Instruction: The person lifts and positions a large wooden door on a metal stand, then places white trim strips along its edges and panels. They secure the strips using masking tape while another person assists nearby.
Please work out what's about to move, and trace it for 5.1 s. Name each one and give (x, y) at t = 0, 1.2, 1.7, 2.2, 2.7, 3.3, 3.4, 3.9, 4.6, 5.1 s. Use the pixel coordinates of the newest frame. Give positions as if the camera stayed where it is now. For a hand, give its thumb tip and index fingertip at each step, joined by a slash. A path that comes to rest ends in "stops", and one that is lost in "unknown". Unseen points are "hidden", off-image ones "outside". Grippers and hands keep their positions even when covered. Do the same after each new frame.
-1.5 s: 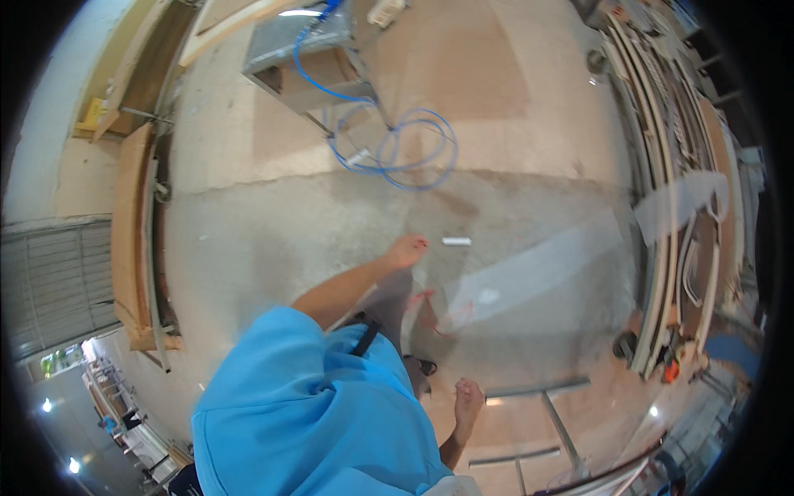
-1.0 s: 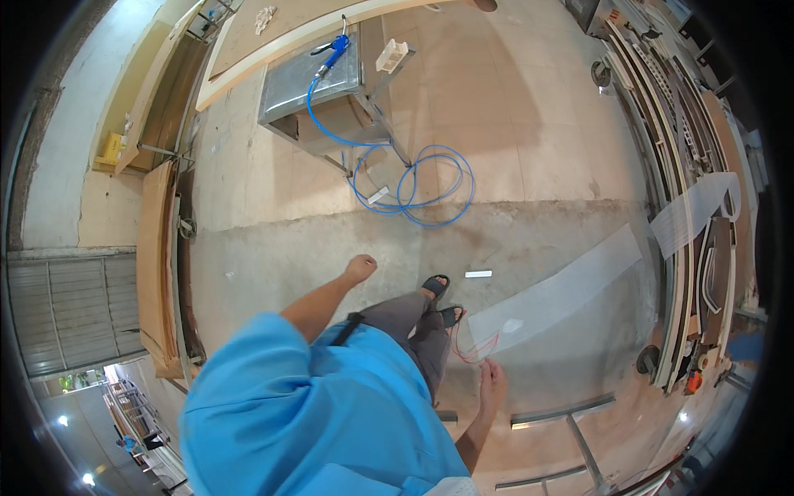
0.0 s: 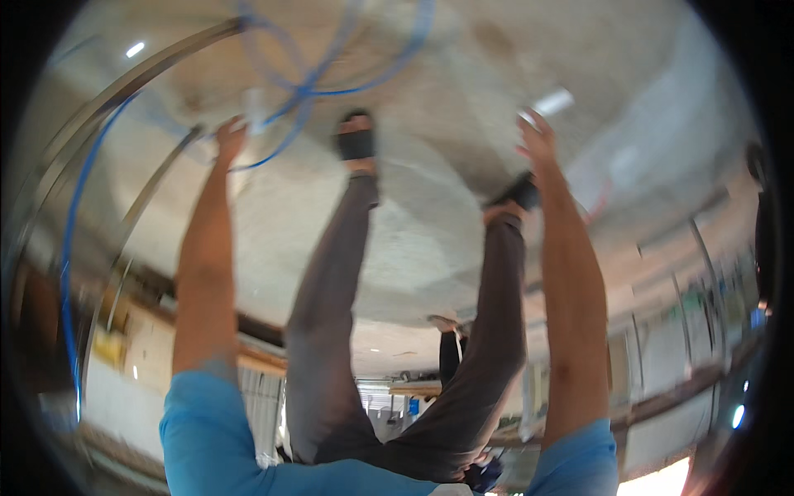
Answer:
short white foam strip: (550, 104) (503, 356) (569, 418) (588, 425) (600, 410) (601, 403) (603, 402) (595, 404) (594, 421) (594, 421)
short white foam strip: (254, 109) (237, 192) (676, 263) (697, 275) (736, 363) (644, 422) (644, 423) (646, 426) (610, 440) (572, 425)
left hand: (246, 127)/(242, 117) (229, 197)/(249, 173) (668, 273)/(697, 252) (697, 279)/(707, 270) (730, 369)/(737, 367) (645, 425)/(648, 424) (645, 426)/(648, 426) (646, 427)/(651, 425) (618, 433)/(617, 435) (645, 422)/(646, 421)
right hand: (518, 120)/(524, 114) (469, 348)/(473, 342) (547, 413)/(554, 410) (576, 422)/(579, 420) (592, 409)/(594, 408) (593, 404)/(595, 402) (594, 403)/(597, 402) (592, 404)/(592, 403) (597, 433)/(602, 436) (564, 417)/(566, 419)

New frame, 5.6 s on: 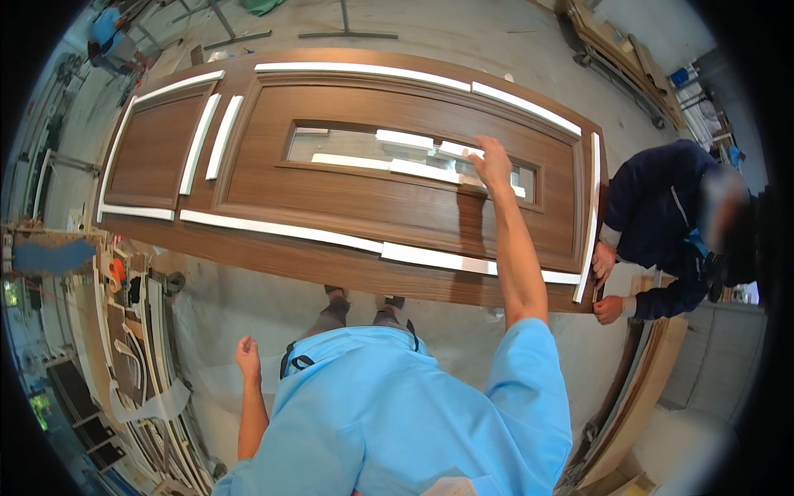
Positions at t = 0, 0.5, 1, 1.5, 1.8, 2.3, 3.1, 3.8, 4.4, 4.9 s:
roll of masking tape: hidden (114, 285) (114, 285) (114, 285) (114, 285) (114, 285) (114, 285) (100, 278) (79, 207) (90, 169)
left hand: (250, 343)/(247, 335) (279, 254)/(264, 236) (237, 308)/(225, 303) (160, 253)/(153, 253) (207, 287)/(208, 288) (181, 346)/(181, 349) (132, 292)/(126, 294) (99, 285)/(103, 284) (75, 213)/(77, 203) (113, 186)/(117, 178)
right hand: (475, 155)/(478, 141) (379, 279)/(375, 275) (375, 298)/(368, 295) (278, 298)/(276, 291) (232, 299)/(232, 293) (172, 283)/(171, 279) (114, 225)/(100, 204) (94, 253)/(91, 246) (81, 215)/(85, 208) (89, 174)/(99, 166)

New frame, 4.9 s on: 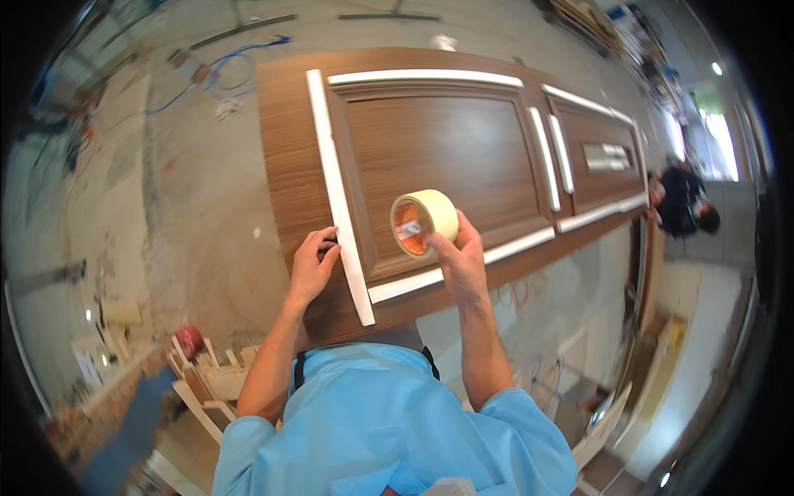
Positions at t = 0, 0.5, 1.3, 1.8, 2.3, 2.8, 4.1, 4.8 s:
roll of masking tape: (424, 223) (428, 253) (349, 249) (316, 249) (297, 278) (291, 255) (306, 214) (272, 222)
left hand: (340, 248)/(337, 231) (415, 242)/(419, 223) (349, 210)/(344, 208) (333, 208)/(348, 228) (325, 241)/(321, 250) (348, 217)/(341, 222) (397, 206)/(431, 195) (337, 220)/(343, 220)
right hand: (430, 234)/(430, 210) (397, 273)/(430, 246) (316, 270)/(356, 250) (353, 285)/(338, 250) (253, 279)/(303, 291) (269, 241)/(285, 264) (322, 206)/(316, 206) (298, 227)/(283, 228)

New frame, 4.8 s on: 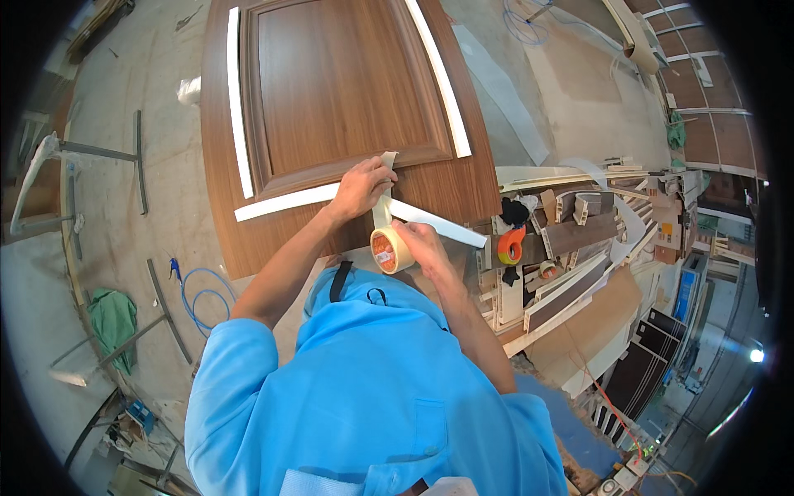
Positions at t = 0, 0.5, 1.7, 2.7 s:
roll of masking tape: (392, 248) (403, 225) (466, 191) (516, 250)
long white foam strip: (360, 196) (363, 196) (368, 201) (356, 180)
left hand: (389, 186)/(389, 180) (339, 214)/(340, 186) (355, 214)/(359, 195) (354, 191)/(342, 165)
right hand: (395, 223)/(393, 238) (397, 210)/(402, 213) (486, 155)/(476, 162) (549, 231)/(533, 229)

